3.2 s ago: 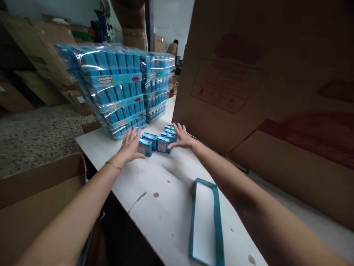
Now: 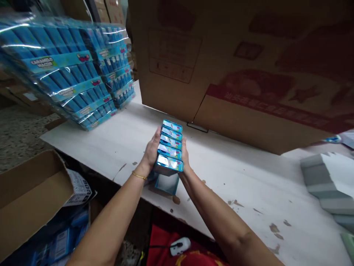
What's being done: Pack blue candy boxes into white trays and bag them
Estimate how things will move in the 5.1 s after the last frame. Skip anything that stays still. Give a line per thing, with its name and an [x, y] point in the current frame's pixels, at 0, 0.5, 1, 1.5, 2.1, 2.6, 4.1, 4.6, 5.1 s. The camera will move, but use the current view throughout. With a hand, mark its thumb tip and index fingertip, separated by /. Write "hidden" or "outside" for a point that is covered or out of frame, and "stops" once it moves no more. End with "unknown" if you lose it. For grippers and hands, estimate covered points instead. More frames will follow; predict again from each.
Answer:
blue-edged white cardboard tray: [166, 182] [166, 182] [166, 182] [179, 181] [178, 181] [176, 184] [205, 201] [218, 211] [231, 221]
row of blue candy boxes: [170, 146] [181, 156] [181, 158] [178, 159] [177, 159] [179, 159] [203, 176] [219, 187] [236, 199]
single blue candy box: hidden [143, 179] [143, 179] [143, 179] [143, 179] [143, 178] [204, 211] [222, 224] [244, 239]
right hand: [184, 134]/[171, 132] [196, 146]/[186, 141] unknown

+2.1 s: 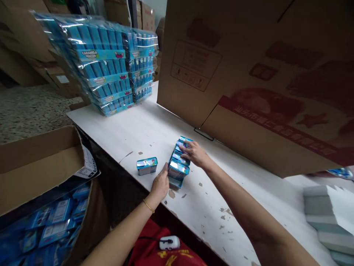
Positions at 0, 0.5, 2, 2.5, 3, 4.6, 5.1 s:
blue-edged white cardboard tray: [177, 177] [175, 177] [199, 201] [209, 213] [220, 227] stops
row of blue candy boxes: [180, 157] [182, 156] [200, 177] [213, 189] [229, 205] stops
single blue candy box: [147, 166] [147, 166] [196, 209] [211, 223] [229, 241] stops
clear plastic bag: hidden hidden hidden outside outside outside [259, 242]
left hand: [168, 176]/[169, 164] [148, 172]/[142, 160] [208, 197]/[203, 186] unknown
right hand: [184, 155]/[182, 147] [175, 177]/[174, 157] outside outside outside outside [286, 247]/[278, 224]

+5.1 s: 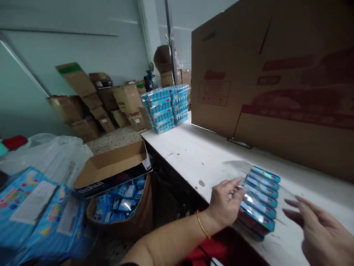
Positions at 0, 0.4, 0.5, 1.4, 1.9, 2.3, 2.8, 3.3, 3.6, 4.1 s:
row of blue candy boxes: [260, 195] [260, 195] [260, 195] [254, 195] [253, 203] stops
single blue candy box: [255, 218] [255, 218] [255, 218] [250, 221] [248, 231] stops
clear plastic bag: [263, 191] [261, 154] [277, 133] [258, 166] [264, 171] [262, 169] [267, 169] [269, 169] [258, 172] [258, 181]
left hand: [239, 189]/[237, 177] [232, 144]/[220, 134] [247, 127]/[235, 116] unknown
right hand: [299, 202]/[296, 189] [289, 158]/[293, 149] [337, 134]/outside [281, 184]/[273, 184] [278, 195]/[275, 193] [281, 187]/[272, 184] [283, 188]/[274, 184] [278, 201]/[271, 198] [273, 205]/[272, 210] [270, 220]/[269, 225]

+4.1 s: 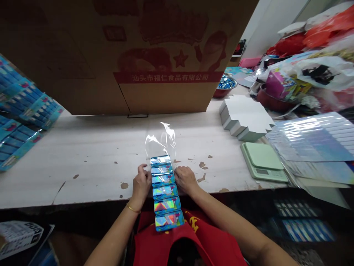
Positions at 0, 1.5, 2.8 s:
blue-edged white cardboard tray: hidden [150, 179] [143, 180]
row of blue candy boxes: [164, 184] [150, 165] [144, 167]
single blue candy box: [169, 220] [124, 185] [117, 182]
clear plastic bag: [161, 151] [149, 170] [140, 171]
left hand: [149, 172]/[147, 168] [119, 182]/[119, 178] [95, 188]/[112, 186]
right hand: [176, 174]/[177, 177] [131, 207]/[134, 212] [170, 153]/[169, 156]

